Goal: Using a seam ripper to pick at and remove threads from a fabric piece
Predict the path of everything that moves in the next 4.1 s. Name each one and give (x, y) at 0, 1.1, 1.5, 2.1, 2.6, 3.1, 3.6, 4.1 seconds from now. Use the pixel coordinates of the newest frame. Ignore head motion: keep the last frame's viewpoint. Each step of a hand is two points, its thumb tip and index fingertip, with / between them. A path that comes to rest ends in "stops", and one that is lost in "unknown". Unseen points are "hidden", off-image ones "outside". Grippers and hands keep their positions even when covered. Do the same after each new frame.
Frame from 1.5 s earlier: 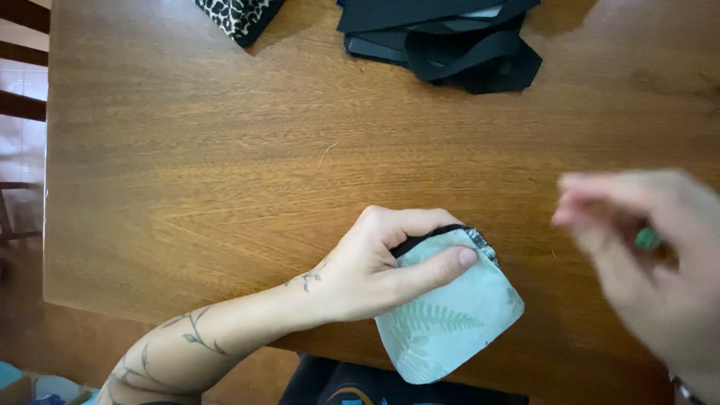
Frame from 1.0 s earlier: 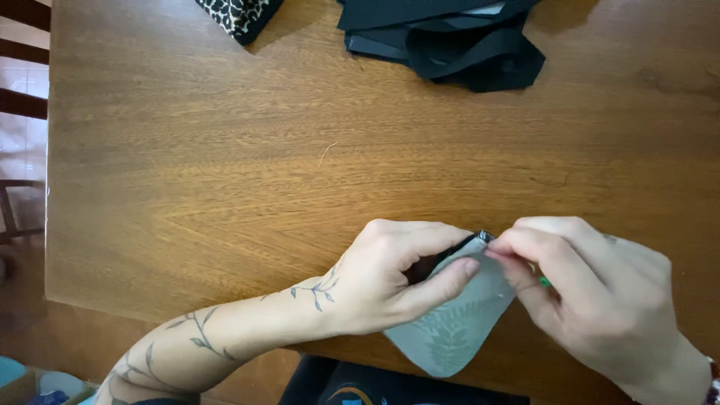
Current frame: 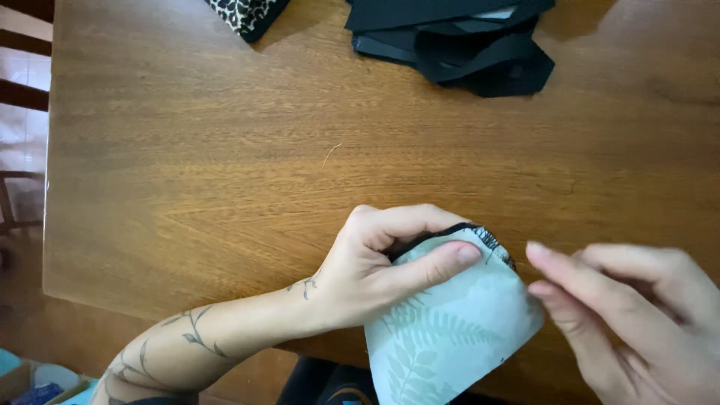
pale green fern-print fabric piece: (450, 321) (437, 327) (439, 329) (438, 331) (434, 333) (423, 338) (433, 340) (427, 337)
green-handled seam ripper: hidden (548, 305) (554, 310) (553, 310) (550, 308) (588, 302) (627, 296) (591, 293)
left hand: (468, 258)/(482, 242) (475, 272)/(490, 251) (475, 274)/(494, 252) (477, 276)/(495, 258) (477, 276)/(495, 259) (480, 282)/(496, 275) (482, 285)/(497, 274) (479, 285)/(495, 267)
right hand: (542, 278)/(543, 241) (506, 285)/(513, 261) (511, 286)/(518, 271) (511, 288)/(517, 270) (505, 282)/(513, 270) (503, 284)/(516, 272) (536, 284)/(530, 236) (543, 247)/(542, 252)

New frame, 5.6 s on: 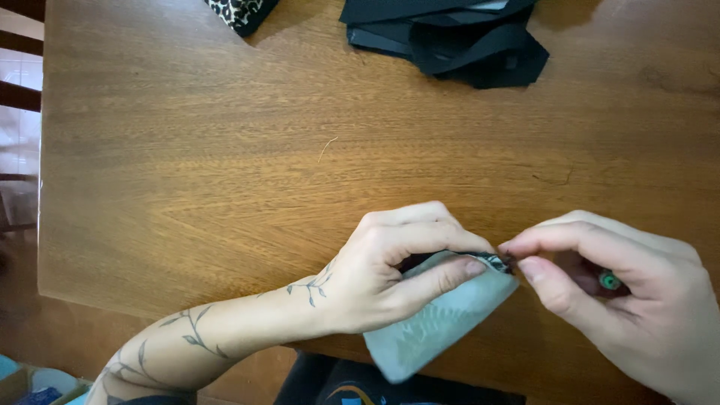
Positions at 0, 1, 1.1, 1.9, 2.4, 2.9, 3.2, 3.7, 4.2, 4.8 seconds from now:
pale green fern-print fabric piece: (439, 318) (440, 314) (440, 314) (439, 319) (439, 313) (433, 315) (421, 315) (433, 332) (428, 336) (406, 310)
green-handled seam ripper: (609, 280) (593, 281) (596, 281) (585, 279) (643, 252) (612, 261) (595, 266) (569, 274) (639, 234) outside
long black thread: hidden hidden hidden hidden (539, 228) (519, 254) (523, 238) (518, 248) (513, 257) (510, 209)
left hand: (477, 268)/(494, 254) (476, 271)/(489, 255) (476, 268)/(490, 254) (477, 274)/(489, 258) (473, 264)/(483, 250) (476, 267)/(485, 257) (468, 252)/(476, 248) (480, 271)/(474, 280) (480, 277)/(449, 296) (458, 238)/(446, 256)
right hand: (524, 264)/(508, 257) (513, 269)/(518, 283) (514, 269)/(514, 276) (511, 263)/(519, 275) (568, 222)/(563, 223) (566, 210)/(553, 219) (573, 218)/(569, 207) (498, 257)/(560, 285) (530, 244)/(548, 239) (635, 144)/(624, 135)

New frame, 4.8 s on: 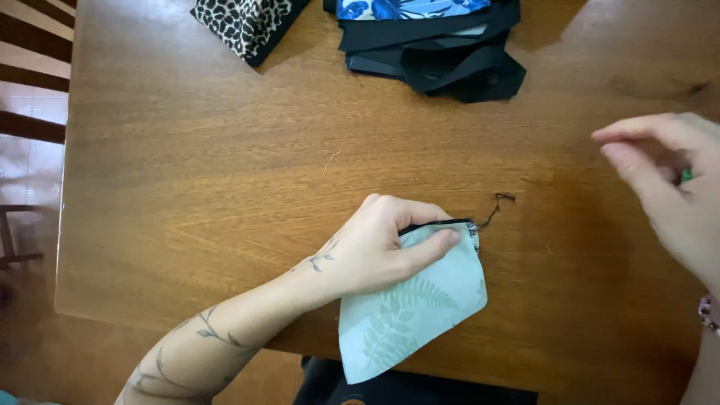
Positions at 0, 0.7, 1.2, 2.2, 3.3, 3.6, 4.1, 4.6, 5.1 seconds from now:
pale green fern-print fabric piece: (409, 304) (414, 316) (416, 319) (438, 324) (432, 306) (428, 309) (430, 312) stops
green-handled seam ripper: (686, 175) (719, 149) outside (675, 168) (551, 246) (504, 247) (495, 250) (502, 251) (538, 227)
long black thread: (497, 205) (498, 223) (498, 228) (498, 233) (470, 218) (471, 226) (474, 227) stops
left hand: (453, 234)/(443, 252) (463, 253)/(457, 267) (467, 259)/(471, 263) (472, 259)/(476, 265) (461, 247)/(475, 249) (461, 251)/(475, 252) (463, 255)/(477, 252) stops
right hand: (606, 145)/(595, 137) (661, 149)/(612, 167) outside (644, 165)/(638, 120) (587, 241)/(526, 247) (537, 223)/(508, 234) (508, 239)/(496, 251) (538, 221)/(507, 237) (539, 223)/(503, 241)

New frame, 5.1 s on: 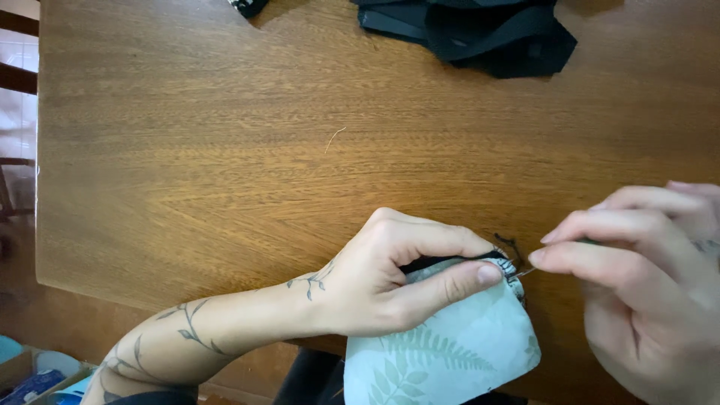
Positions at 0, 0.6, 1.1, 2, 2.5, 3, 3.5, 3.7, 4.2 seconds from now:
pale green fern-print fabric piece: (443, 342) (447, 331) (459, 324) (456, 325) (456, 320) (455, 327) (463, 315) (460, 321) (468, 316)
green-handled seam ripper: (583, 244) (576, 290) (570, 326) (589, 335) (605, 326) (566, 322) (598, 321) (583, 321) (657, 306)
long black thread: (510, 244) (501, 232) (496, 226) (512, 228) (507, 225) (496, 230) (504, 222) stops
left hand: (493, 278)/(510, 271) (490, 260)/(493, 272) (497, 282)/(507, 265) (495, 276)/(514, 257) (498, 271)/(513, 255) (492, 269)/(503, 253) (498, 264)/(511, 255) (498, 275)/(515, 256) (498, 270)/(514, 254)
right hand: (585, 240)/(536, 255) (604, 262)/(582, 263) (531, 272)/(526, 254) (524, 272)/(533, 260) (522, 265)/(535, 244) (530, 262)/(535, 266) (530, 262)/(536, 248) (529, 259)/(534, 253) (584, 264)/(586, 254)

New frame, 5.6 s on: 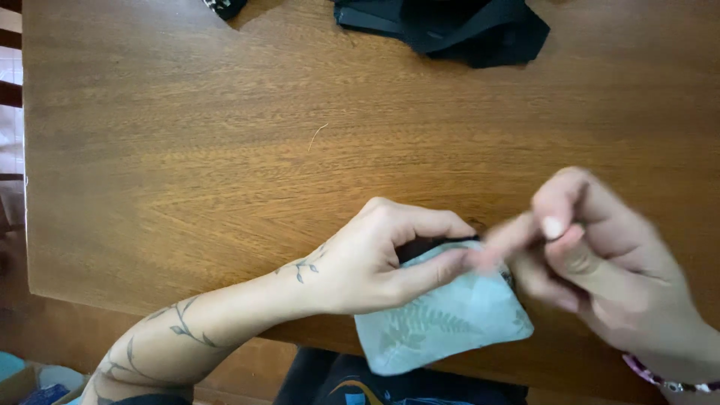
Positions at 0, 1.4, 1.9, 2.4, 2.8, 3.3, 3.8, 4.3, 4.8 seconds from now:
pale green fern-print fabric piece: (441, 313) (411, 327) (420, 322) (438, 300) (438, 299) (438, 277) (436, 274) (442, 284) (449, 285)
green-handled seam ripper: hidden hidden (646, 120) (620, 207) (595, 289) hidden hidden hidden hidden
left hand: (474, 262)/(477, 266) (470, 276)/(474, 280) (473, 270)/(479, 273) (476, 256)/(491, 246) (466, 239)/(480, 234) (456, 222)/(473, 206) (456, 222)/(476, 205) (459, 226)/(479, 214) (460, 223)/(476, 215)

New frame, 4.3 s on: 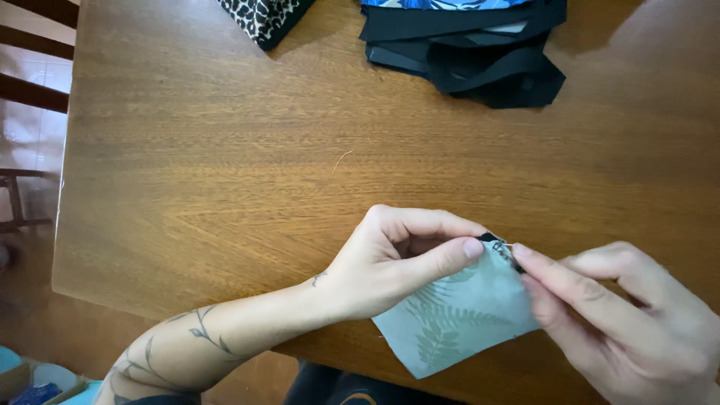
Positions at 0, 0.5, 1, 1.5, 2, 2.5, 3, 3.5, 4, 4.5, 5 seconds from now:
pale green fern-print fabric piece: (454, 308) (461, 310) (451, 327) (514, 308) (488, 337) (484, 334) (479, 352) (471, 318) (466, 329) (451, 333) (419, 327)
green-handled seam ripper: hidden hidden (563, 291) (640, 278) (638, 275) (577, 304) (551, 300) (600, 298) (595, 293) (649, 254) hidden
left hand: (473, 254)/(492, 243) (474, 250)/(489, 243) (485, 276)/(503, 261) (484, 275)/(498, 264) (487, 284)/(490, 282) (486, 278)/(500, 270) (493, 299)/(500, 297) (478, 257)/(484, 259) (483, 279)/(493, 269) (482, 283)/(503, 270) (464, 255)/(490, 244)
right hand: (531, 281)/(525, 248) (607, 274)/(588, 258) (525, 265)/(529, 265) (576, 247)/(582, 255) (574, 245)/(599, 288) (522, 280)/(522, 270) (526, 297)/(537, 312) (547, 287)/(554, 297) (540, 264)/(539, 269) (605, 244)/(602, 246) (684, 164)/(678, 170)

